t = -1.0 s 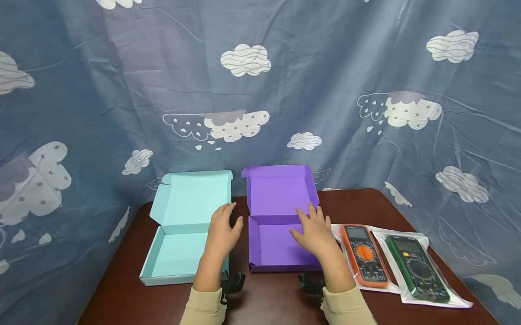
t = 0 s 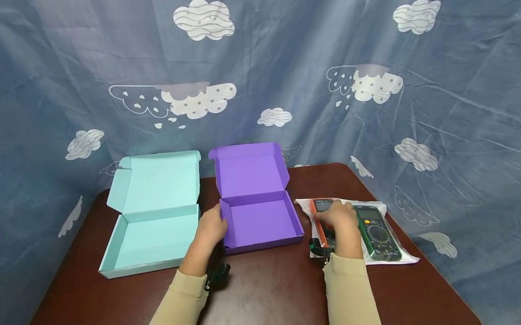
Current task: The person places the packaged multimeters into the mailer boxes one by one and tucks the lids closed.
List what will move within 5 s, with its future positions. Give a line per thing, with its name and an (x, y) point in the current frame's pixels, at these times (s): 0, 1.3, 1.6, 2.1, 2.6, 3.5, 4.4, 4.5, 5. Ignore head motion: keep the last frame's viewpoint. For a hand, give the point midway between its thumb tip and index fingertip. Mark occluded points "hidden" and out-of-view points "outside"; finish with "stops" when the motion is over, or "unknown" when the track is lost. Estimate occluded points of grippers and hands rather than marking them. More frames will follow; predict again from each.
bagged orange multimeter: (329, 226) (326, 219) (331, 214) (328, 210) (313, 213) (292, 217) (293, 216) (293, 216) (290, 211)
right hand: (339, 212) (336, 209) (340, 203) (335, 201) (317, 206) (293, 213) (299, 214) (298, 214) (294, 210)

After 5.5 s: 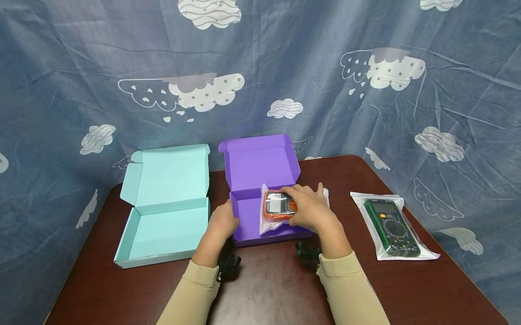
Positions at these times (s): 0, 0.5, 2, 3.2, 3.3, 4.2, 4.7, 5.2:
bagged orange multimeter: (292, 208) (285, 210) (273, 212) (265, 213) stops
left hand: (243, 211) (243, 211) (242, 210) (243, 211) (243, 211) (240, 198) (240, 191) (243, 191)
right hand: (297, 207) (289, 211) (276, 213) (269, 214) (269, 214) (287, 188) (312, 181) (309, 182)

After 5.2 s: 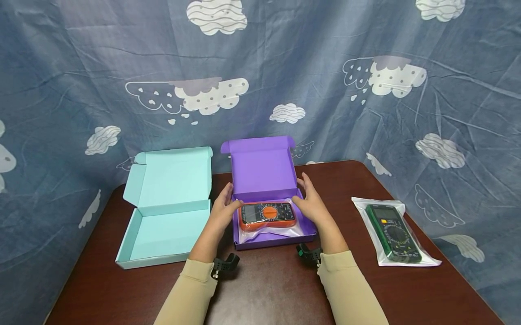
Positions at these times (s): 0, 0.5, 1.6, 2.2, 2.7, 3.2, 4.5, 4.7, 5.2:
purple mailer box: (267, 199) (267, 198) (268, 198) (271, 202) (272, 208) (271, 212) (272, 213) (271, 209) (271, 207)
left hand: (245, 193) (246, 193) (245, 195) (238, 191) (242, 195) (241, 196) (246, 203) (246, 198) (244, 203)
right hand: (311, 185) (310, 185) (314, 185) (318, 181) (317, 188) (319, 192) (318, 198) stops

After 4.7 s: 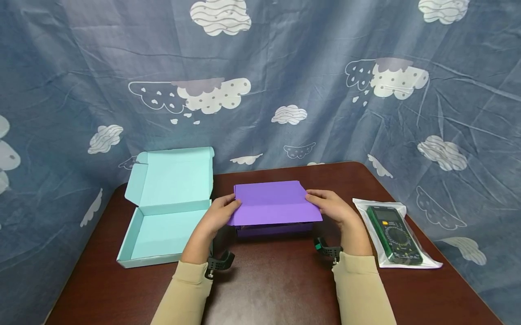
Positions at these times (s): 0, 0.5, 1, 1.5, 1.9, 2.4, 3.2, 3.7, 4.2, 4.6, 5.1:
purple mailer box: (273, 209) (272, 207) (272, 209) (272, 209) (272, 209) (273, 209) (271, 208) (271, 209) (271, 206) (272, 204) (278, 198)
left hand: (248, 198) (246, 204) (248, 217) (245, 224) (248, 225) (249, 222) (254, 225) (253, 224) (255, 223) (256, 219) (265, 216)
right hand: (318, 196) (320, 199) (320, 208) (321, 212) (319, 214) (321, 213) (314, 214) (312, 214) (311, 213) (312, 211) (321, 205)

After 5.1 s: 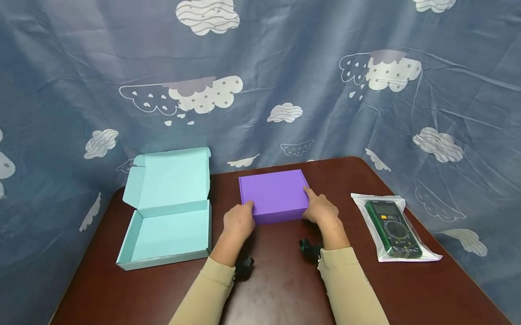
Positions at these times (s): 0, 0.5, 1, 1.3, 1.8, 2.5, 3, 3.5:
purple mailer box: (275, 196) (287, 185) (291, 181) stops
left hand: (262, 214) (275, 206) (280, 198) (279, 200) (248, 209) (149, 206) (133, 227) (143, 228)
right hand: (318, 202) (326, 201) (334, 201) (334, 202) (322, 204) (318, 203) (324, 201) (325, 200)

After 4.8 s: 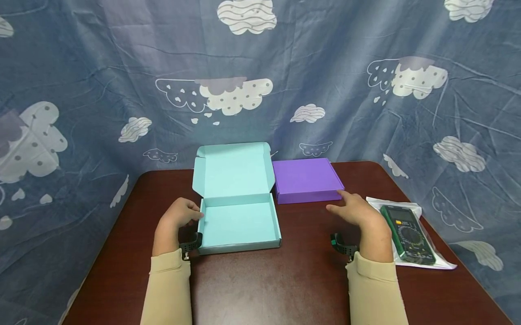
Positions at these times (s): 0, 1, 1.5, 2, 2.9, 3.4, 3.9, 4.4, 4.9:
bagged green multimeter: (407, 234) (407, 234) (407, 234) (407, 234) (406, 234) (406, 234) (405, 234) (401, 232) (398, 229)
right hand: (344, 200) (362, 203) (384, 209) unknown

